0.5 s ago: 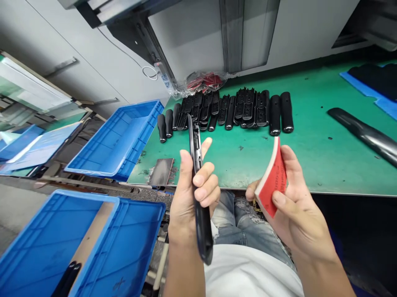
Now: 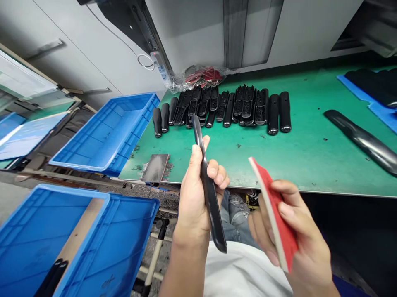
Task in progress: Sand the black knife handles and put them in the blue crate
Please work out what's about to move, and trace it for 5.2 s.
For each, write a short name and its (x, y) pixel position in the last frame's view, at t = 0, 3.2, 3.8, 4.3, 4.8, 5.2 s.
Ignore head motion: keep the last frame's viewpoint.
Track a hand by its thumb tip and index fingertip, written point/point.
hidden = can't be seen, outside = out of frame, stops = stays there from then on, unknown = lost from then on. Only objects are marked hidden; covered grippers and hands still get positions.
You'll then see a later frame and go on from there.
black knife handle: (208, 186) (231, 220) (210, 199) (215, 200) (211, 227) (169, 190)
red sanding pad: hidden (258, 157) (286, 185) (265, 167) (250, 153) (268, 180)
left hand: (196, 146)/(209, 137) (241, 188)/(250, 197) (206, 168)/(228, 179) (224, 180)/(224, 165) (202, 190)/(214, 172) (165, 154)/(182, 140)

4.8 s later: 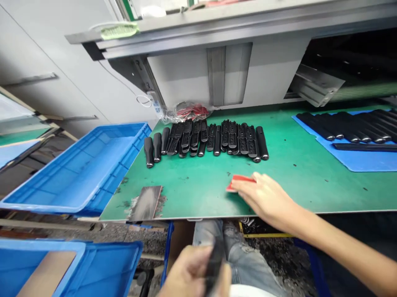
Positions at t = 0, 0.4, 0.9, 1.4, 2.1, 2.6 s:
black knife handle: (215, 264) (171, 228) (203, 208) (202, 211) (185, 226) (187, 244)
red sanding pad: (241, 183) (257, 207) (258, 214) (251, 211) (240, 205) (233, 188)
left hand: (204, 224)/(212, 204) (168, 190)/(182, 174) (184, 183)/(184, 191) (181, 188)/(182, 196) (183, 191)/(171, 202) (177, 185)/(176, 192)
right hand: (238, 191)/(226, 185) (262, 203)/(256, 183) (255, 219)/(275, 193) unknown

